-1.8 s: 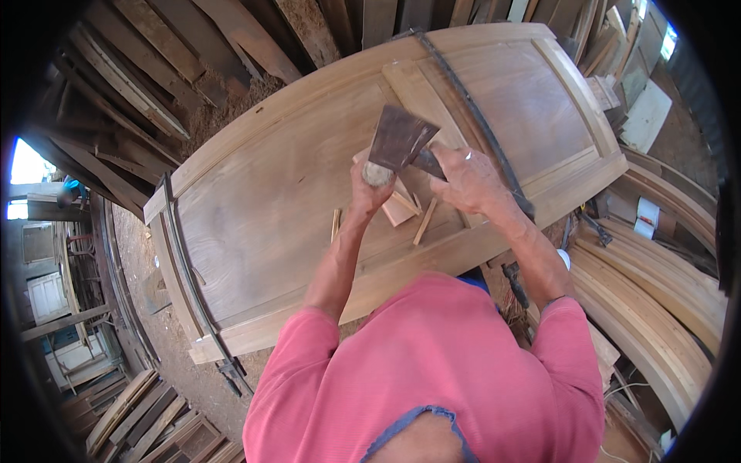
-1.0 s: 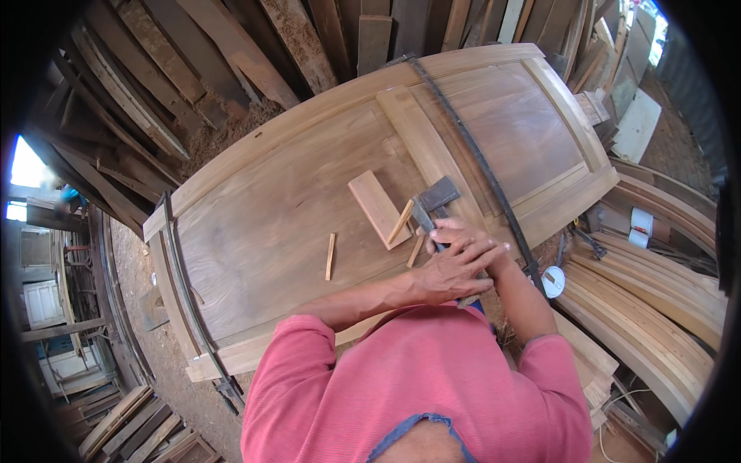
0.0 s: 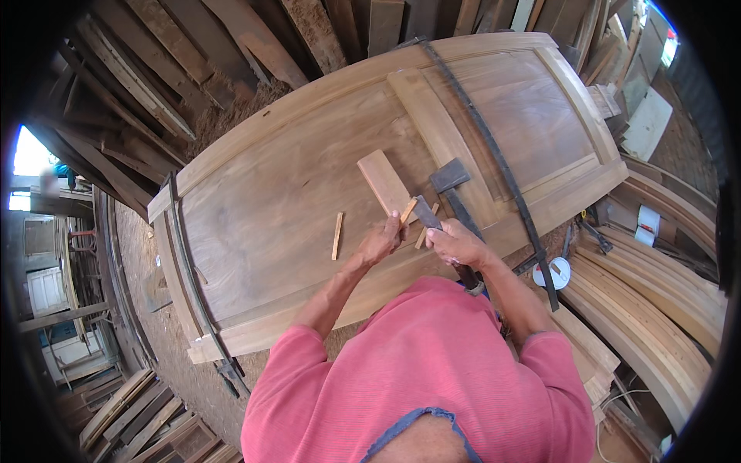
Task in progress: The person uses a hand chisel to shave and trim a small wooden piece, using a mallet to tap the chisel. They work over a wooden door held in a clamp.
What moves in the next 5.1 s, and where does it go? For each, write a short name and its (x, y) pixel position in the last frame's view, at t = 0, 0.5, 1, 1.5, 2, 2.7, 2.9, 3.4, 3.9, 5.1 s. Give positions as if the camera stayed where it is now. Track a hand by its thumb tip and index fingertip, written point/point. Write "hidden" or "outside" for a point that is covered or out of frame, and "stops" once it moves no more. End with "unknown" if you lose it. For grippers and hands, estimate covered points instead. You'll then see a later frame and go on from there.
dark-handled wide chisel: (439, 235) (435, 222) (434, 225) (441, 228) (446, 241) (431, 219) (446, 237) (459, 222) (441, 229) (469, 241)
thin wooden peg stick: (406, 213) (411, 213) (411, 218) (412, 213) (417, 238) (413, 221) (419, 213) (424, 209) (414, 258) (411, 224)
left hand: (395, 211)/(401, 240) (398, 213)/(406, 241) (400, 216)/(411, 242) (400, 206)/(409, 231) (409, 220)/(417, 245) (406, 216)/(411, 236) (417, 211)/(419, 229) (418, 215)/(415, 226) (388, 216)/(408, 217) (390, 204)/(380, 194)
right hand: (429, 234)/(432, 246) (430, 228)/(439, 224) (427, 232)/(434, 233) (425, 226)/(428, 226) (432, 237)/(430, 246) (421, 223)/(430, 219) (433, 215)/(431, 221) (438, 204)/(441, 206) (419, 229)/(416, 232) (448, 223)/(449, 222)

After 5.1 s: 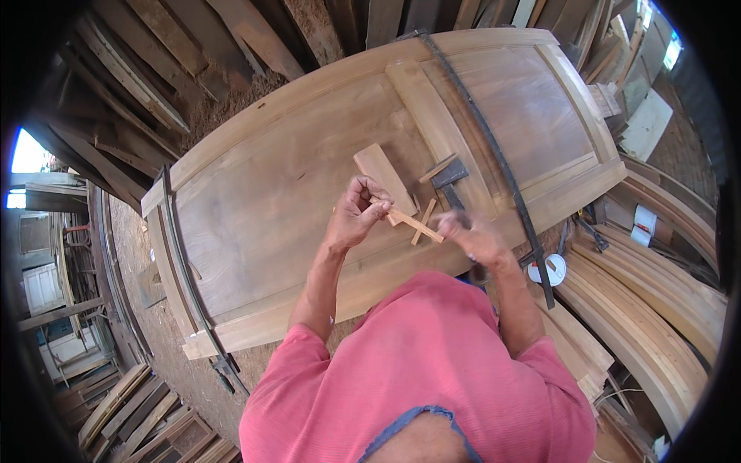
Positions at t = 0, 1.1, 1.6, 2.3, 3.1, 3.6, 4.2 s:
dark-handled wide chisel: (467, 240) (396, 250) (472, 275) (528, 341) (548, 381) (499, 348) (533, 351)
thin wooden peg stick: (409, 221) (371, 153) (419, 252) (500, 288) (490, 295) (561, 267) (542, 256)
left hand: (387, 201)/(377, 191) (363, 163)/(380, 176) (402, 243)/(401, 262) (489, 279)/(477, 296) (488, 291)/(476, 303) (544, 270)/(534, 273) (525, 264)/(519, 272)
right hand: (447, 222)/(447, 220) (396, 205)/(383, 207) (486, 236)/(472, 241) (554, 312)/(545, 312) (581, 364)/(571, 362) (532, 319)/(519, 315) (572, 331)/(565, 326)

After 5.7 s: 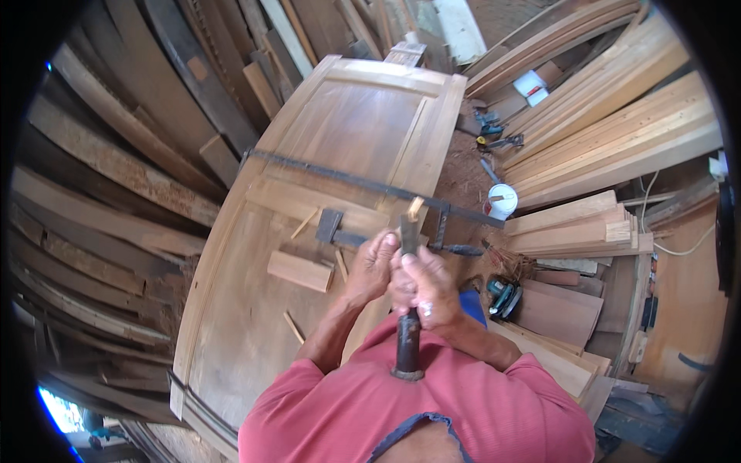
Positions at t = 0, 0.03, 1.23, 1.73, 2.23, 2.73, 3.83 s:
dark-handled wide chisel: (408, 299) (411, 298) (449, 278) (445, 258) (393, 286) (434, 297) (402, 293)
thin wooden peg stick: (412, 212) (416, 214) (398, 250) (413, 266) (385, 203) (393, 287) (409, 187)
left hand: (391, 238)/(400, 249) (396, 247)/(402, 260) (385, 261)/(392, 277) (403, 262)/(410, 287) (367, 213)/(382, 235) (371, 280)/(372, 298) (387, 206)/(397, 222)
right hand: (411, 257)/(401, 265) (422, 256)/(412, 263) (452, 240)/(443, 237) (435, 234)/(429, 233) (394, 237)/(383, 238) (446, 251)/(432, 258) (407, 241)/(395, 248)

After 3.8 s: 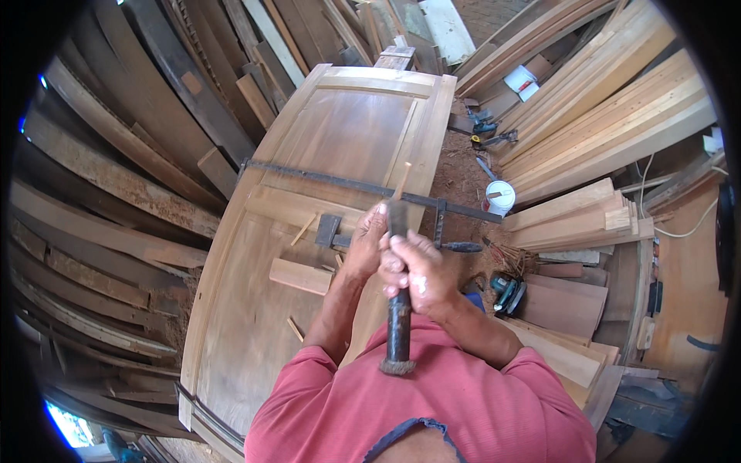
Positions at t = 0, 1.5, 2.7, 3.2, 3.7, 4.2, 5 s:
dark-handled wide chisel: (398, 289) (400, 297) (416, 300) (470, 277) (450, 249) (401, 296) (410, 276)
thin wooden peg stick: (401, 186) (413, 198) (416, 221) (406, 259) (420, 231) (414, 197) (397, 192)
left hand: (380, 207)/(391, 221) (390, 213)/(396, 230) (395, 235)/(396, 248) (391, 271)/(391, 286) (400, 238)/(410, 258) (393, 204)/(405, 221) (382, 202)/(393, 221)
right hand: (400, 238)/(389, 246) (398, 253)/(387, 259) (420, 257)/(408, 265) (486, 236)/(474, 235) (450, 211)/(443, 209) (404, 249)/(392, 253) (417, 236)/(402, 238)

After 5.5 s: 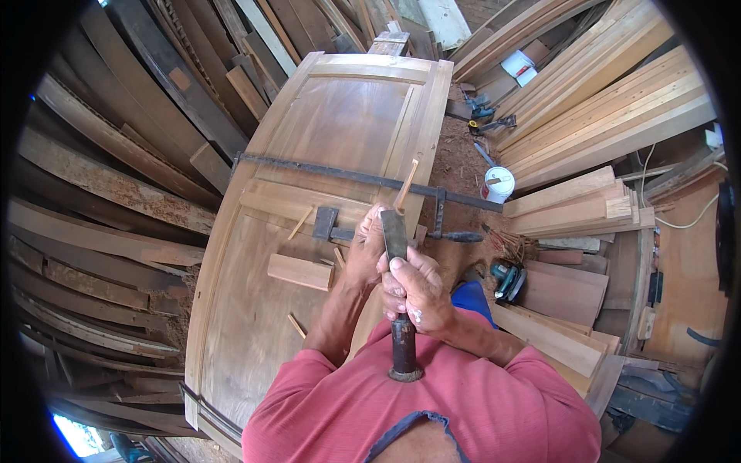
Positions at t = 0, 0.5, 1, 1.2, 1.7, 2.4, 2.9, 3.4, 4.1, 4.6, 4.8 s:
dark-handled wide chisel: (399, 295) (422, 272) (393, 289) (396, 294) (415, 294) (457, 243) (414, 294) (475, 283) (475, 293) (412, 294) (415, 298)
thin wooden peg stick: (405, 188) (377, 200) (395, 182) (396, 188) (417, 193) (428, 220) (423, 203) (408, 260) (421, 269) (419, 194) (418, 197)
left hand: (381, 207)/(392, 223) (358, 209)/(375, 225) (366, 190)/(379, 210) (370, 202)/(384, 223) (395, 228)/(404, 249) (411, 232)/(426, 252) (395, 227)/(398, 246) (394, 272)/(397, 286) (401, 270)/(402, 283) (397, 214)/(407, 226) (398, 226)/(402, 239)
right hand: (395, 261)/(384, 269) (429, 228)/(416, 234) (386, 251)/(376, 261) (390, 258)/(380, 269) (431, 256)/(417, 264) (458, 207)/(450, 205) (416, 254)/(404, 261) (491, 240)/(480, 241) (486, 249)/(473, 254) (410, 254)/(398, 261) (414, 260)/(404, 267)

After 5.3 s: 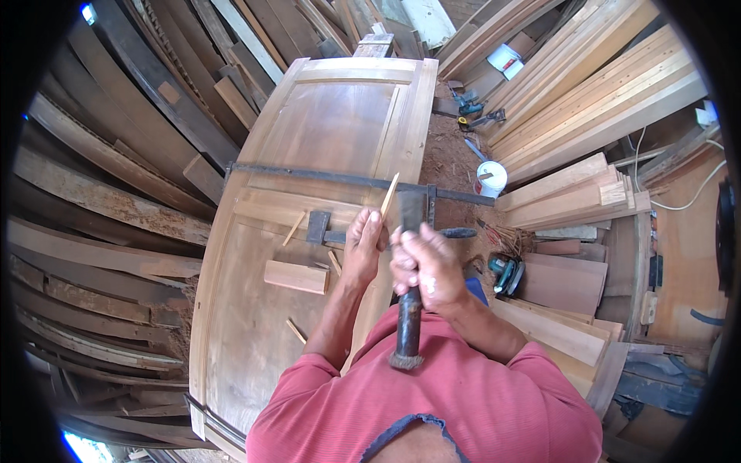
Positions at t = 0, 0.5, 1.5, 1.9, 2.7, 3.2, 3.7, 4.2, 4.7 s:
dark-handled wide chisel: (409, 282) (419, 285) (407, 278) (394, 296) (399, 290) (434, 243) (401, 286) (425, 285) (420, 283)
thin wooden peg stick: (388, 199) (383, 237) (381, 197) (394, 191) (395, 202) (400, 256) (401, 195) (385, 231) (407, 236)
left hand: (370, 216)/(382, 231) (373, 250)/(380, 256) (360, 203)/(380, 219) (371, 210)/(379, 224) (370, 228)/(380, 251) (386, 254)/(406, 270) (380, 219)/(389, 229) (371, 242)/(378, 261) (390, 253)/(392, 266)
right hand: (410, 234)/(398, 240) (421, 244)/(409, 253) (409, 230)/(397, 237) (387, 252)/(378, 262) (400, 247)/(389, 255) (418, 218)/(413, 226) (403, 236)/(391, 239) (431, 237)/(416, 244) (437, 242)/(423, 251)

